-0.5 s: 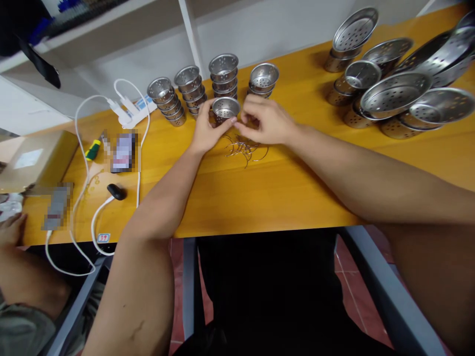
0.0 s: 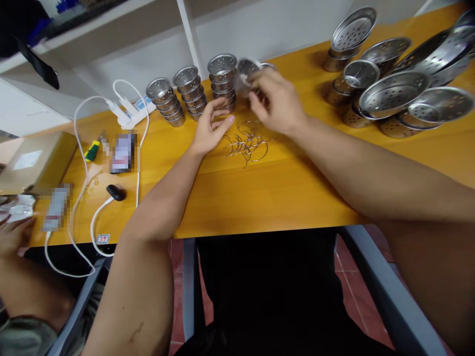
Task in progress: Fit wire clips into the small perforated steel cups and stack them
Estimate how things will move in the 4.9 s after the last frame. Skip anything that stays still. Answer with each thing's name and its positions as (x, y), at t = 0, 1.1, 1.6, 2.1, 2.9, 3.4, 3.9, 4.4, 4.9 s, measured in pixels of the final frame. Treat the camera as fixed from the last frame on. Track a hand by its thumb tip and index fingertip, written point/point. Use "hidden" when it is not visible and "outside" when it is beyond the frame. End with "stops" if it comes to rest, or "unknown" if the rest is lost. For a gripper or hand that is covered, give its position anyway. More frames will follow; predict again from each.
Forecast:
small perforated steel cup: (248, 75) (265, 67) stops
short stack of small perforated steel cups: (353, 81) (353, 81) (353, 81) (336, 81) hidden (228, 114) (232, 115) (235, 114) (233, 111)
left hand: (230, 123)/(225, 102) (233, 129)/(232, 113) (234, 129)/(232, 114) (233, 129)/(233, 117) (230, 107)/(237, 102) (242, 125)/(233, 102) (241, 128)/(236, 99) (242, 131)/(237, 98) (241, 127)/(233, 94)
right hand: (246, 101)/(245, 98) (256, 82)/(260, 84) (272, 50)/(284, 49) unknown

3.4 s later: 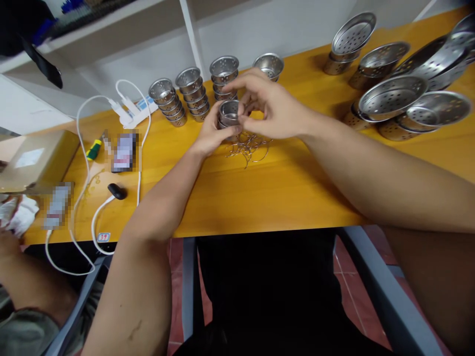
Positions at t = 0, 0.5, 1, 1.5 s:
right hand: (232, 127)/(220, 96) (225, 136)/(236, 131) (219, 114)/(246, 126) (226, 106)/(252, 120)

